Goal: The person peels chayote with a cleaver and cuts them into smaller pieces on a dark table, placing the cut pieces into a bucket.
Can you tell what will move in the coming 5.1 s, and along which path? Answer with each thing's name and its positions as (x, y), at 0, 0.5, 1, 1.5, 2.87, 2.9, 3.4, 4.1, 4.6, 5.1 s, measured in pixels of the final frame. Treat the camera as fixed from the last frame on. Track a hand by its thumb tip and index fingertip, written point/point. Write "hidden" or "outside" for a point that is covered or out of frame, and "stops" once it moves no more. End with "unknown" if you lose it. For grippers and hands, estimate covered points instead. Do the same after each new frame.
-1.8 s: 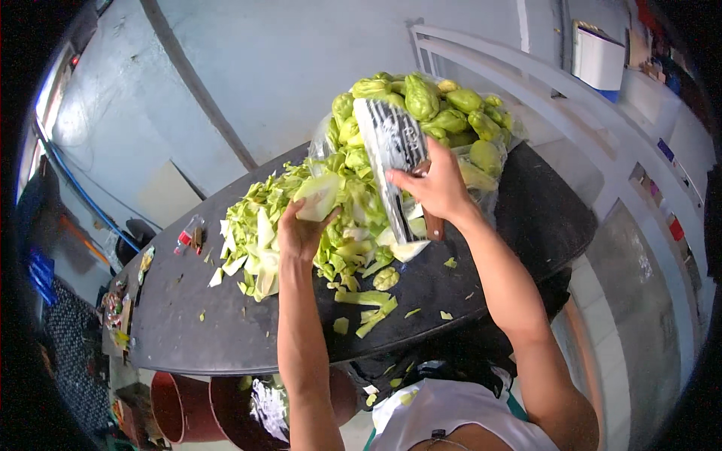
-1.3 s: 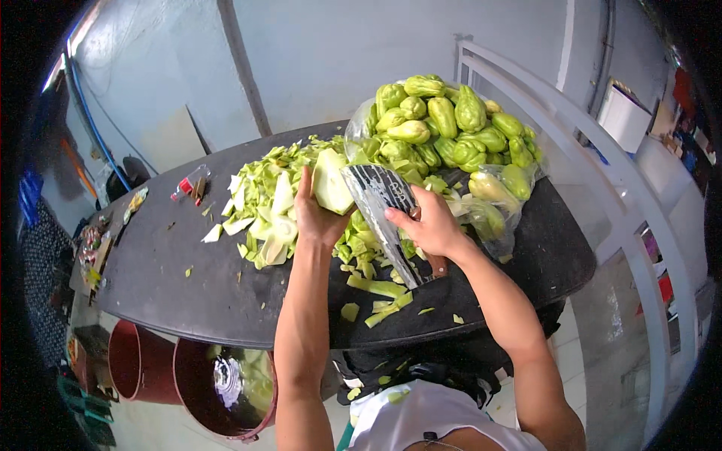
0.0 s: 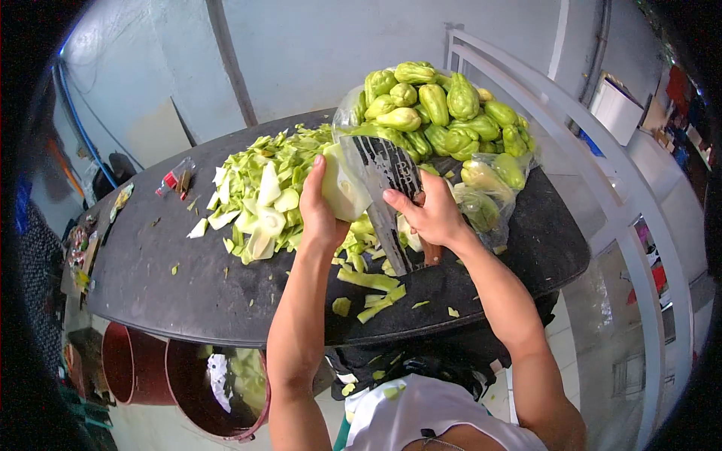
steel cleaver with wooden handle: (386, 186) (383, 186) (390, 169) (390, 176) (317, 213) (318, 211) (358, 168) (447, 135) (445, 138) (533, 129)
pale peeled chayote piece: (343, 184) (341, 186) (364, 196) (375, 205) (317, 187) (320, 188) (327, 187) (184, 270) hidden hidden
left hand: (316, 158)/(342, 153) (319, 160)/(349, 157) (335, 165)/(367, 161) (344, 165)/(373, 164) (283, 186)/(303, 166) (290, 185)/(306, 167) (296, 166)/(323, 153) (175, 267)/(173, 248) (244, 396)/(249, 400) (360, 321)/(361, 303)
right hand: (386, 195)/(392, 182) (383, 196)/(389, 187) (387, 186)/(394, 179) (395, 189)/(399, 178) (356, 240)/(359, 229) (356, 239)/(358, 227) (379, 192)/(389, 181) (452, 152)/(456, 144) (448, 152)/(455, 146) (527, 136)/(530, 141)

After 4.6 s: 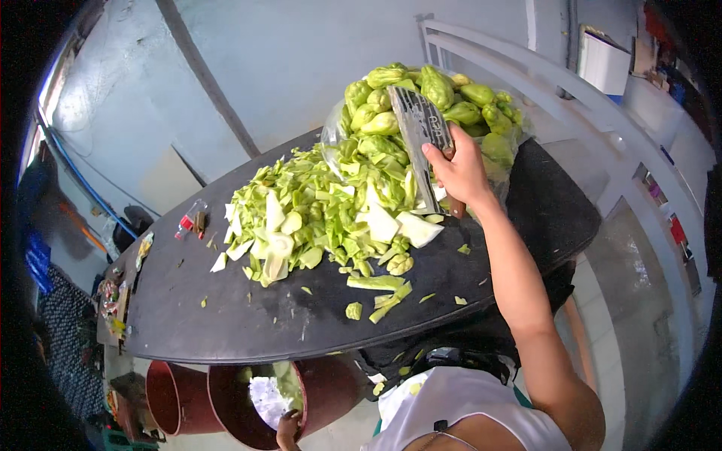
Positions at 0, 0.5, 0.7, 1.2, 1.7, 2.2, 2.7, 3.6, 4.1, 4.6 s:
steel cleaver with wooden handle: (421, 133) (507, 103) (531, 107) (550, 110) (545, 111) (550, 111) (548, 109) (542, 112) (541, 113) (345, 204)
whole green chayote: (476, 198) (476, 198) (476, 198) (476, 198) (476, 198) (476, 198) (476, 198) (438, 153) (409, 122) (320, 182)
left hand: (284, 411)/(290, 415) (371, 322)/(370, 305) (428, 213)/(427, 197) (459, 179)/(454, 158) (454, 169)/(449, 158) (458, 188)/(452, 185) (462, 172)/(447, 180) (435, 161)/(424, 154) (372, 126)/(363, 122) (320, 195)/(324, 182)
right hand: (427, 146)/(433, 138) (502, 112)/(506, 116) (524, 112)/(529, 116) (541, 115)/(545, 118) (540, 115)/(544, 119) (539, 116)/(543, 118) (534, 118)/(539, 118) (537, 118)/(540, 120) (533, 118)/(536, 121) (382, 205)/(384, 201)

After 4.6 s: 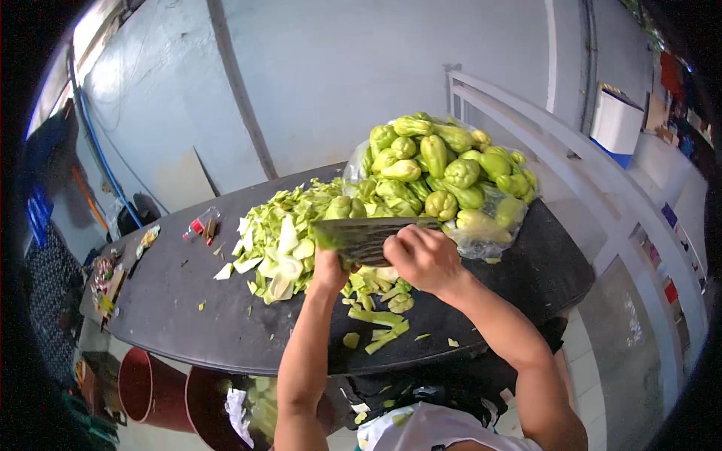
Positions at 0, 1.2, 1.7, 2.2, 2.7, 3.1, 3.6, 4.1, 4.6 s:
steel cleaver with wooden handle: (363, 240) (384, 194) (358, 241) (401, 190) (375, 214) (363, 239) (361, 244) (345, 275) (358, 250)
whole green chayote: (343, 216) (329, 226) (335, 225) (338, 228) (335, 239) (347, 242) (340, 240) (339, 247) (337, 247)
left hand: (340, 229)/(345, 218) (339, 234)/(323, 214) (357, 241)/(333, 216) (360, 240)/(333, 212) (340, 229)/(342, 224) (364, 252)/(353, 230) (321, 224)/(345, 220) (312, 239)/(346, 232) (310, 238)/(336, 224)
right hand: (396, 246)/(398, 243) (410, 216)/(409, 213) (388, 244)/(392, 244) (422, 209)/(421, 202) (406, 228)/(409, 226) (397, 236)/(400, 238) (387, 251)/(382, 244) (369, 277)/(355, 275) (382, 253)/(372, 248)

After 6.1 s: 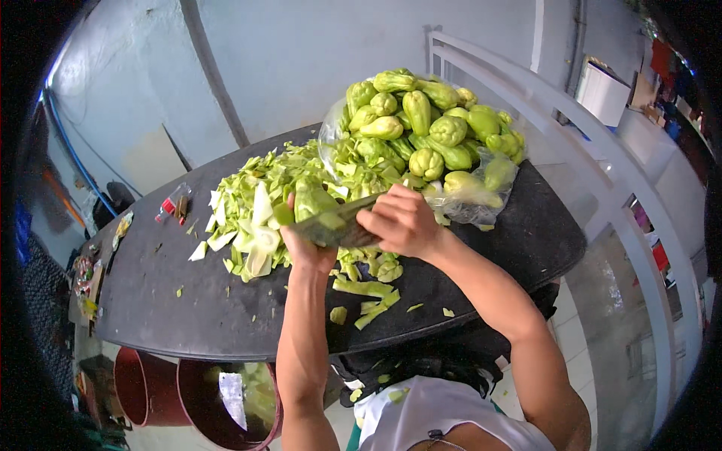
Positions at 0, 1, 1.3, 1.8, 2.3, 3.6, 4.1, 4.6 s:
steel cleaver with wooden handle: (338, 224) (347, 181) (341, 223) (339, 219) (334, 220) (351, 184) (329, 231) (349, 180)
right hand: (372, 219)/(366, 214) (382, 198)/(378, 189) (373, 219)/(367, 214) (372, 216)/(367, 213) (368, 219)/(362, 213) (390, 199)/(383, 192) (361, 222)/(358, 218) (382, 199)/(374, 193)

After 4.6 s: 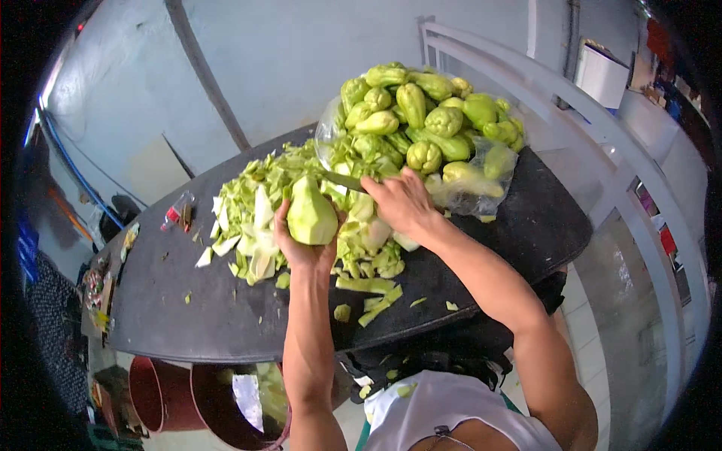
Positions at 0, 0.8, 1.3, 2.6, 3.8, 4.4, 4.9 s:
steel cleaver with wooden handle: (342, 180) (342, 184) (344, 188) (333, 199) (328, 241) (328, 213) (329, 216)
left hand: (280, 207)/(304, 186) (280, 203)/(298, 186) (285, 202)/(306, 188) (265, 205)/(287, 190) (269, 215)/(297, 201) (272, 207)/(293, 192) (274, 205)/(297, 189)
right hand: (376, 197)/(367, 192) (372, 197)/(371, 197) (380, 194)/(374, 192) (372, 200)/(369, 202) (353, 237)/(346, 233) (366, 208)/(361, 208) (365, 216)/(362, 213)

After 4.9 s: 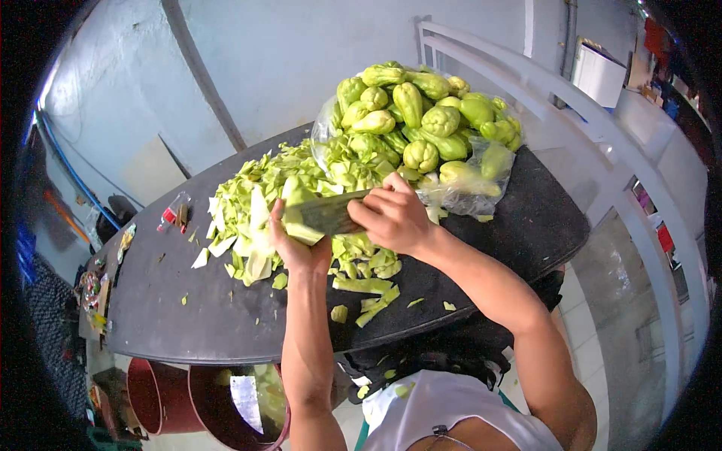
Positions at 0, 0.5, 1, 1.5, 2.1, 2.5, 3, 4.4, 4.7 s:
steel cleaver with wooden handle: (328, 214) (331, 212) (320, 237) (336, 202) (327, 211) (332, 202) (341, 183) (322, 213) (336, 183)
right hand: (365, 214)/(361, 211) (362, 212)/(360, 210) (351, 232)/(345, 227) (368, 201)/(365, 201) (367, 208)/(357, 207) (372, 202)/(367, 202) (379, 193)/(375, 194) (362, 208)/(358, 206) (377, 198)/(370, 195)

